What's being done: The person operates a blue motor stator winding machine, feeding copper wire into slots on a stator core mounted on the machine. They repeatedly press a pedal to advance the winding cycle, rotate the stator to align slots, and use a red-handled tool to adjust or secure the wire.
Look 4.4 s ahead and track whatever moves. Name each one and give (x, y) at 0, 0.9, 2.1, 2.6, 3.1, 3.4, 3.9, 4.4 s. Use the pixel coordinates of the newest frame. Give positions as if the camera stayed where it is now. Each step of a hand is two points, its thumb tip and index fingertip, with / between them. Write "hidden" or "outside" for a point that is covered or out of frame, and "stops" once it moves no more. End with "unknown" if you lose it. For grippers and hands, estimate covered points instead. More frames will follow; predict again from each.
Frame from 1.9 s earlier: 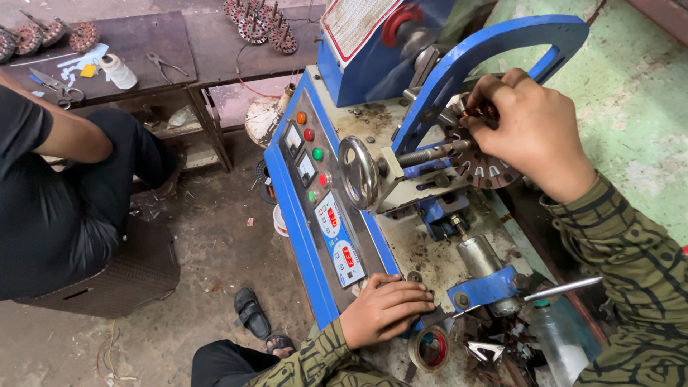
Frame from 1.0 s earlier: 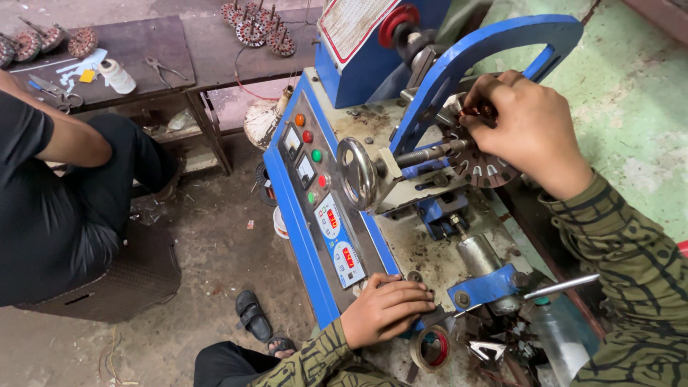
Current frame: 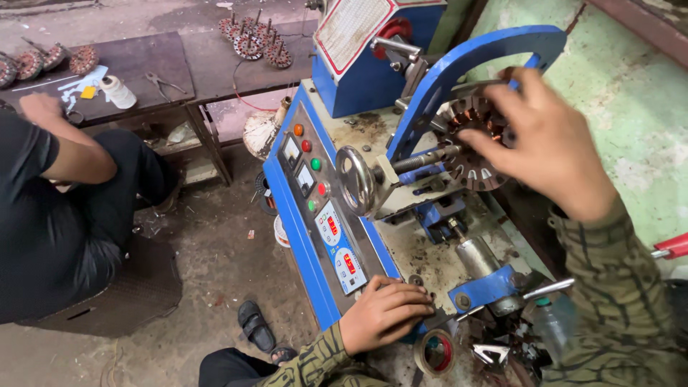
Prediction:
metal lever with red handle: (658, 254) (640, 259) (632, 274) (502, 355) (538, 351) (598, 330) (636, 258) (597, 272)
left hand: (414, 321)/(429, 308) (443, 143)/(448, 133) (513, 192)/(470, 143) (506, 204)/(454, 125) (481, 199)/(465, 142) (478, 196)/(462, 144) (476, 187)/(461, 145) (464, 215)/(445, 160)
right hand: (474, 143)/(493, 105) (570, 253)/(581, 249) (602, 285)/(604, 270) (481, 351)/(491, 335) (537, 338)/(546, 320) (576, 319)/(571, 305) (627, 255)/(605, 246) (600, 224)/(621, 230)

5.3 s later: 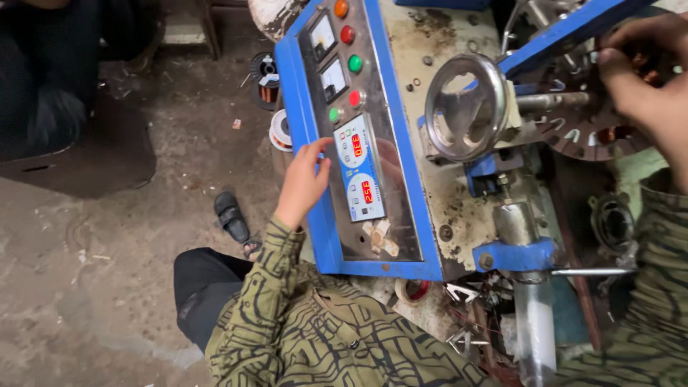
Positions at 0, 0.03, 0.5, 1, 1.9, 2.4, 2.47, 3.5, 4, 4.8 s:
round slotted stator core with copper windings: (602, 99) (600, 99) (590, 100) (581, 89) (569, 75) (577, 79) (577, 78) (581, 85) (586, 82) (593, 85)
left hand: (329, 159)/(331, 137) (330, 161)/(332, 138) (339, 157)/(349, 132) (417, 202)/(428, 192) (445, 239)/(456, 230) (449, 244)/(455, 226) (450, 244)/(456, 228) (443, 239)/(466, 227) (448, 246)/(461, 237) (446, 243)/(458, 229)
right hand: (610, 65)/(614, 57) (608, 61)/(612, 57) (585, 26)/(585, 36) unknown

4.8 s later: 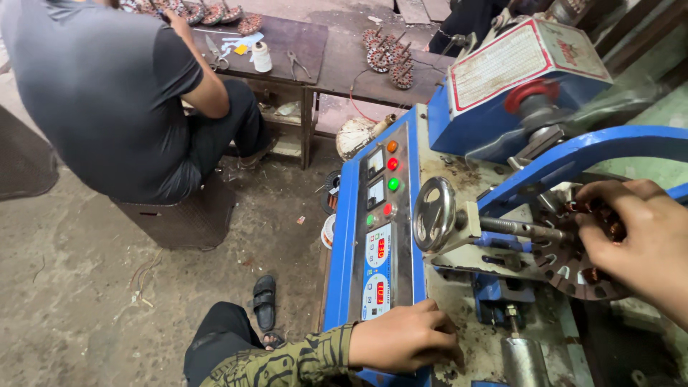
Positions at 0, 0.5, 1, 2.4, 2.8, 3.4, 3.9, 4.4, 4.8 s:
round slotted stator core with copper windings: (586, 241) (589, 248) (590, 250) (596, 248) (597, 249) (596, 246) (594, 247) stops
right hand: (579, 220)/(584, 193) (584, 229)/(589, 203) (583, 226)/(586, 202) (587, 228)/(575, 209) (587, 228)/(576, 209) (589, 223)/(575, 197) stops

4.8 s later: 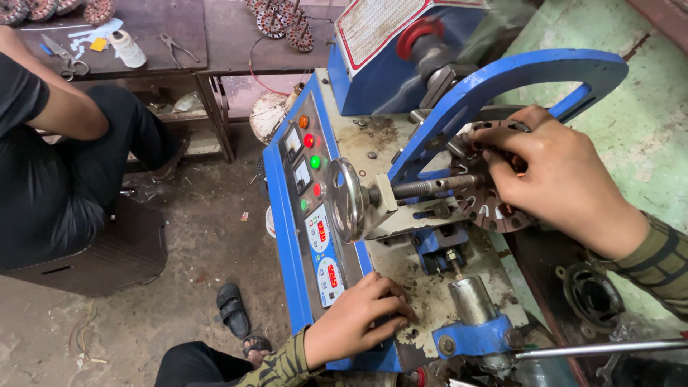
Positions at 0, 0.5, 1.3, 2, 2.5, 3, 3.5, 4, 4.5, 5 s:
left hand: (401, 326)/(408, 316) (401, 328)/(406, 314) (403, 326)/(412, 315) (403, 323)/(414, 309) (403, 324)/(412, 312) (405, 325)/(411, 314) (405, 322)/(400, 311) (400, 324)/(392, 309) stops
right hand: (490, 159)/(478, 137) (492, 157)/(476, 135) (491, 158)/(475, 134) (492, 159)/(475, 133) (496, 155)/(491, 123) (495, 154)/(489, 132) (491, 154)/(486, 132) (495, 149)/(494, 130) stops

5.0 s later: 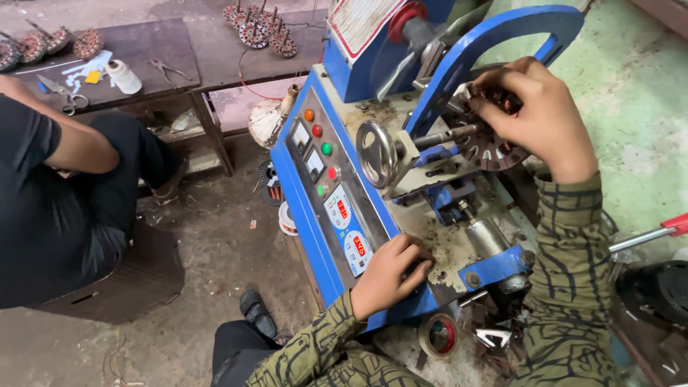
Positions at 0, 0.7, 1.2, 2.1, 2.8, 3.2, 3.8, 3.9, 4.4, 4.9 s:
round slotted stator core with copper windings: (493, 127) (495, 122) (495, 122) (495, 122) (504, 132) (508, 131) (511, 132) (509, 132) (505, 130) (499, 124)
metal lever with red handle: (650, 235) (644, 238) (641, 237) (643, 237) (527, 342) (535, 340) (588, 333) (585, 331) (630, 288) (651, 265)
left hand: (428, 266)/(425, 257) (428, 266)/(425, 257) (428, 260)/(428, 247) (352, 208)/(357, 213) (485, 156)/(483, 146) (474, 158)/(467, 137) (476, 156)/(459, 116) (474, 156)/(458, 118) (467, 158)/(459, 177) (460, 147)/(462, 170)
right hand: (480, 106)/(488, 85) (633, 251)/(618, 243) (625, 244)/(597, 237) (608, 245)/(598, 237) (514, 318)/(526, 308) (522, 318)/(529, 309) (562, 319)/(562, 308) (562, 315)/(568, 302) (593, 280)/(589, 270) (619, 262)/(608, 254)

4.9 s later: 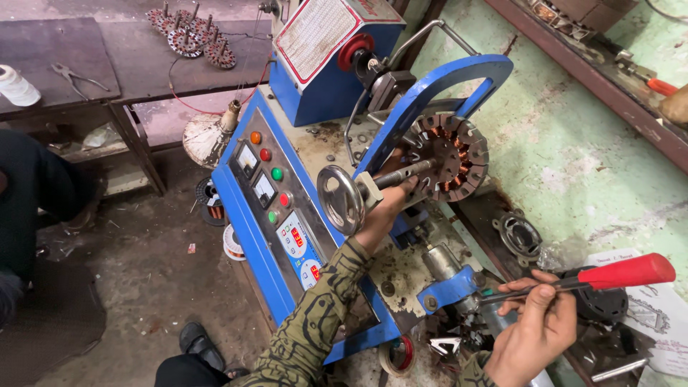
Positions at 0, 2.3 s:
metal lever with red handle: (575, 282) (492, 287)
left hand: (409, 175)/(412, 196) (280, 268)/(286, 227)
right hand: (550, 279)/(540, 271) (436, 130)/(434, 126)

